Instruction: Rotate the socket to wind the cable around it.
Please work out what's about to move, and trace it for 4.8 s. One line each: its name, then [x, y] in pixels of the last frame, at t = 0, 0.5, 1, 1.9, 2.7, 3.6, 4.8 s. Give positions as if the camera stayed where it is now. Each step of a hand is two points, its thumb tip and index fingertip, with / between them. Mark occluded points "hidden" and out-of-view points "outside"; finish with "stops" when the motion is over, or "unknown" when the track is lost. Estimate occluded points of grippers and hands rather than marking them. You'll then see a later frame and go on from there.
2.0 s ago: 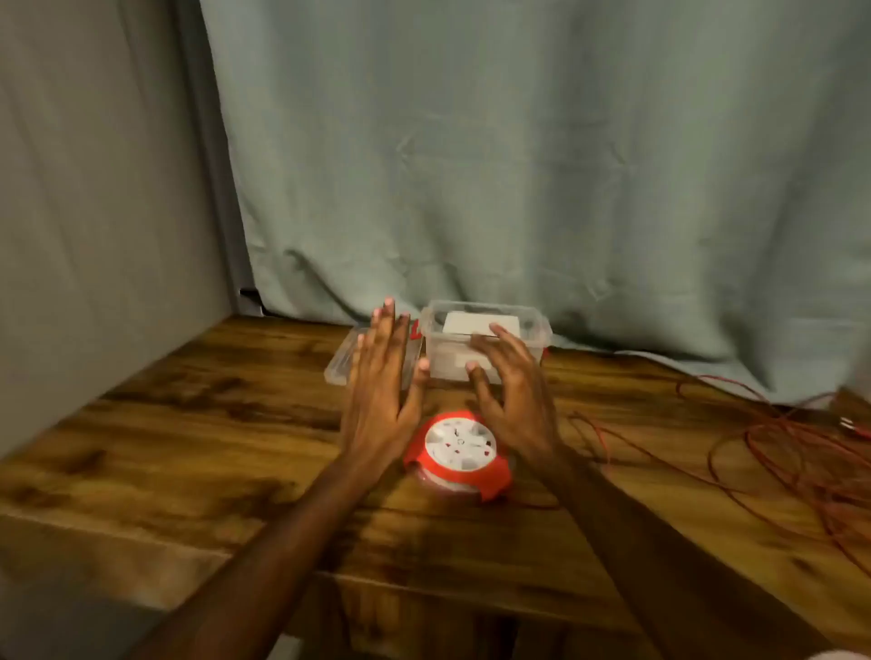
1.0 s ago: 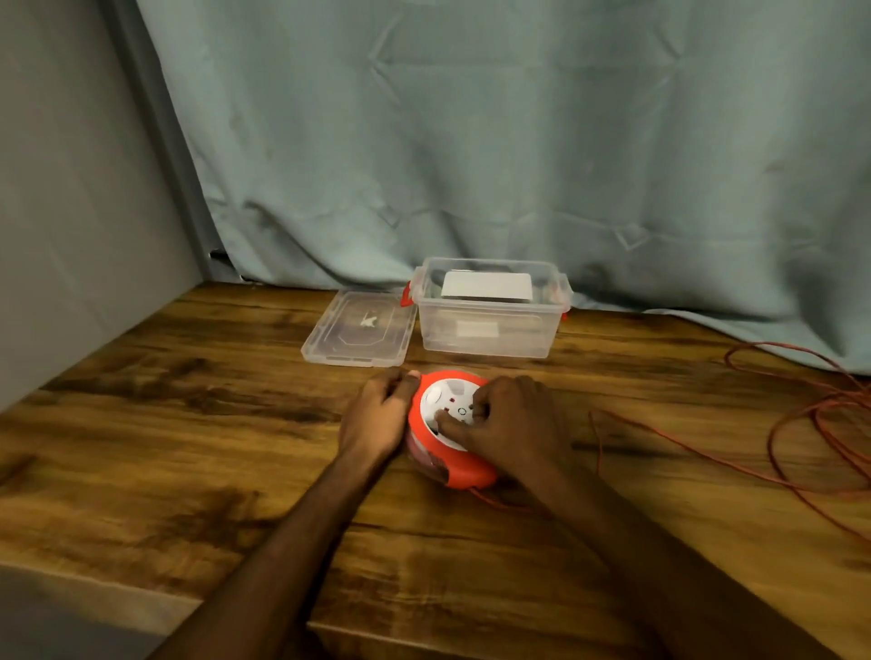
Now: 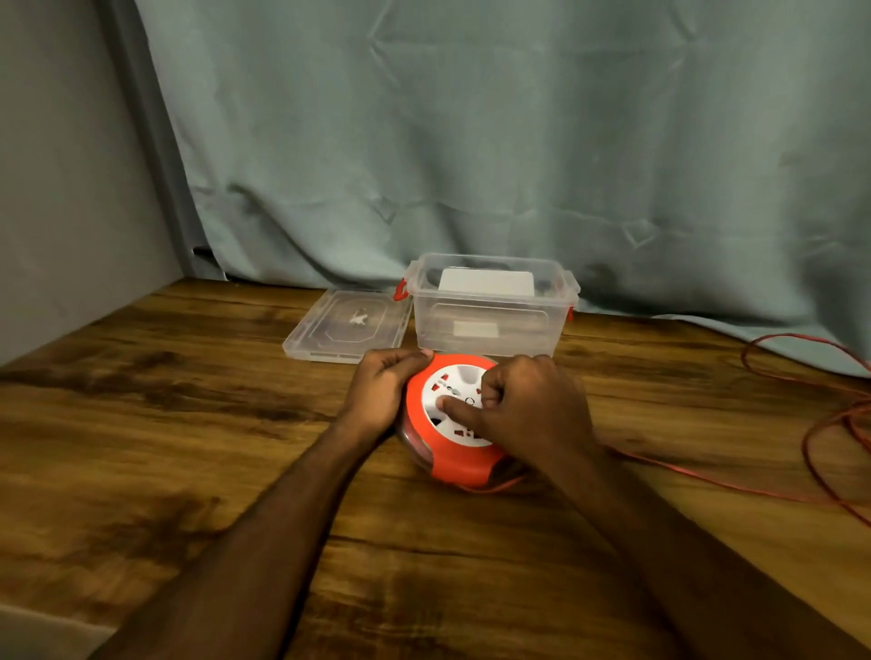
right hand: [440, 400]/[507, 419] [489, 428]/[472, 362] [439, 406]/[510, 423] [450, 423]/[510, 417] [473, 445]/[481, 377] [488, 442]/[467, 347] [471, 448]/[472, 366]

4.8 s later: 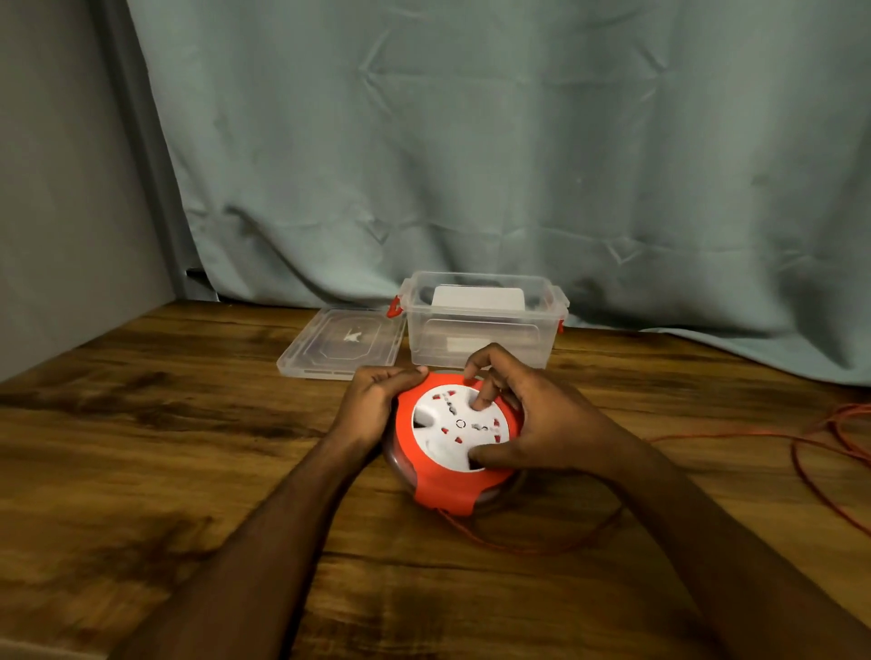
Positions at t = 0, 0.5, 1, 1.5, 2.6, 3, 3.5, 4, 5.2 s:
right hand: [466, 458]/[465, 377] [447, 423]/[474, 418] [489, 450]/[451, 345] [447, 452]/[473, 402] [467, 462]/[455, 360] [430, 427]/[450, 396] [484, 455]/[460, 329] [442, 454]/[464, 393] [442, 451]/[499, 433]

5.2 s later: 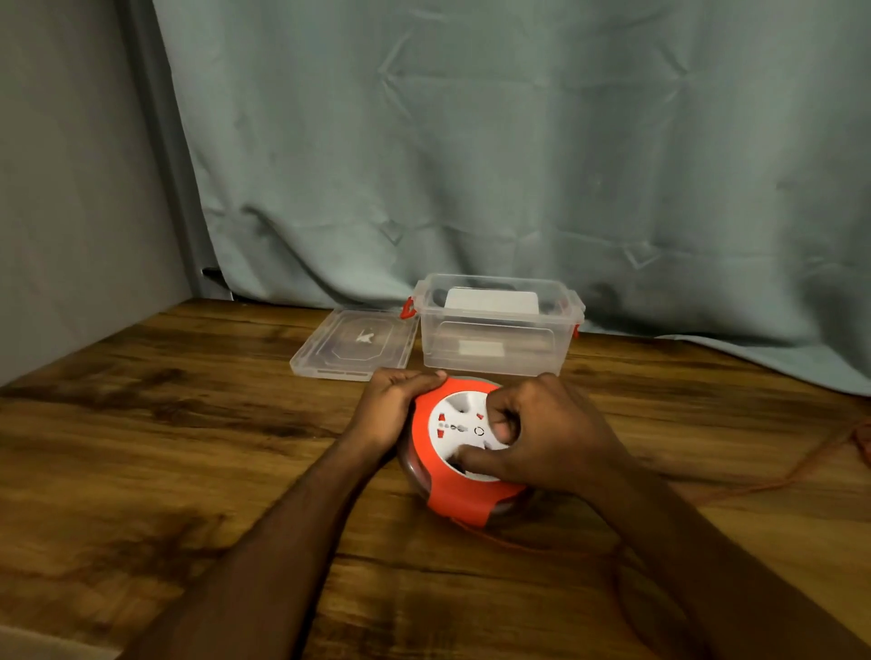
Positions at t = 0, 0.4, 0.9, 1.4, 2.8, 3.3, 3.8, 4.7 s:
right hand: [455, 455]/[513, 438] [482, 446]/[496, 434] [499, 458]/[455, 371] [458, 460]/[494, 421] [460, 424]/[472, 403] [491, 466]/[467, 345] [447, 446]/[501, 444] [472, 475]/[492, 412]

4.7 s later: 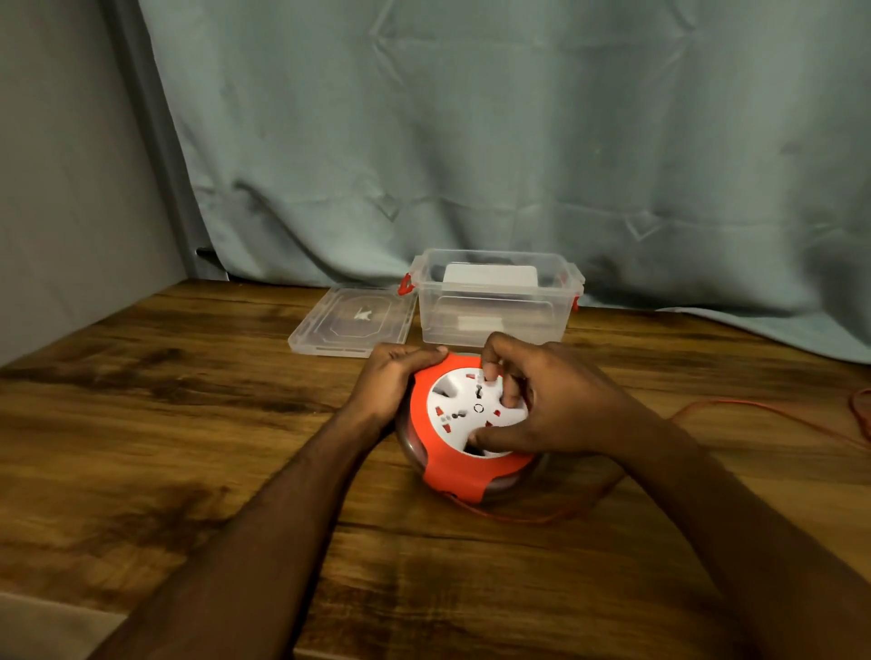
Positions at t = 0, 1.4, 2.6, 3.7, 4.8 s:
right hand: [472, 445]/[491, 383] [470, 427]/[518, 396] [460, 423]/[500, 396] [483, 423]/[428, 389] [502, 409]/[443, 416]

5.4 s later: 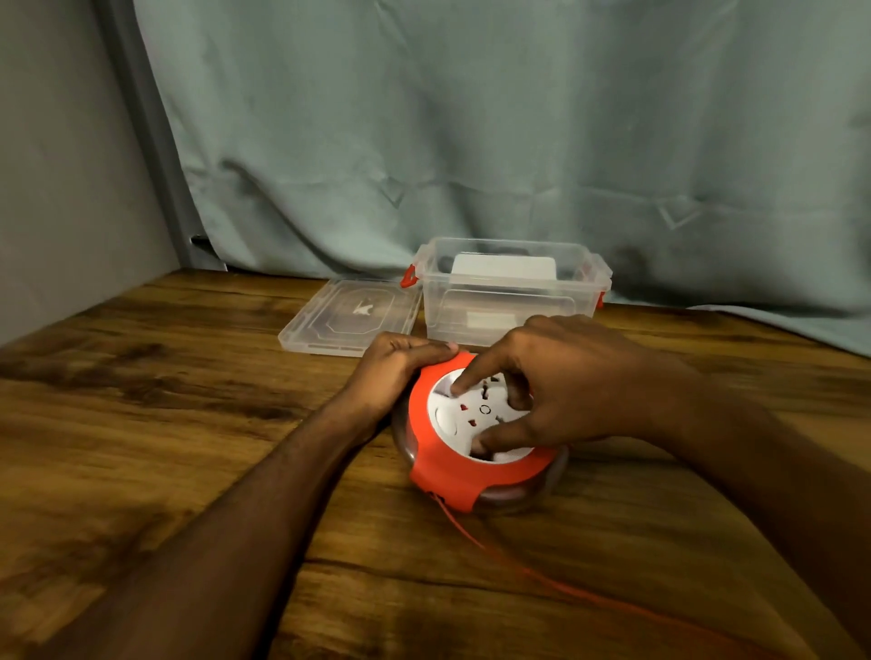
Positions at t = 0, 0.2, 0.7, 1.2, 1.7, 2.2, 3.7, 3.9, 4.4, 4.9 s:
right hand: [470, 448]/[442, 380] [447, 433]/[464, 372] [514, 413]/[481, 404] [512, 434]/[458, 434] [497, 445]/[428, 399] [443, 426]/[456, 370] [513, 409]/[454, 375] [515, 419]/[445, 369] [467, 444]/[511, 402] [514, 419]/[450, 358]

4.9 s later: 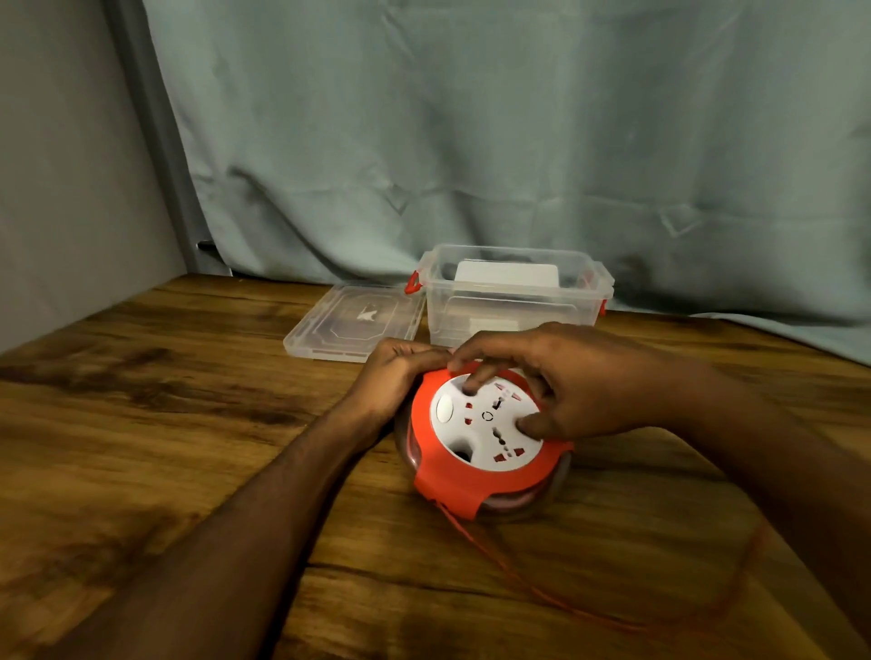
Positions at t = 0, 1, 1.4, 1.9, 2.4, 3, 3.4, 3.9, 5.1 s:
left hand: [450, 359]/[466, 372] [457, 358]/[468, 368] [452, 358]/[465, 372] [458, 361]/[467, 378] [456, 367]/[463, 383] [444, 355]/[447, 369] [447, 354]/[454, 364] [451, 357]/[460, 371] [458, 358]/[465, 372]
right hand: [517, 426]/[454, 365] [446, 438]/[518, 430] [515, 437]/[464, 377] [509, 462]/[489, 398] [501, 458]/[488, 399] [460, 450]/[498, 386] [435, 415]/[497, 402] [506, 448]/[455, 349] [518, 441]/[489, 378]

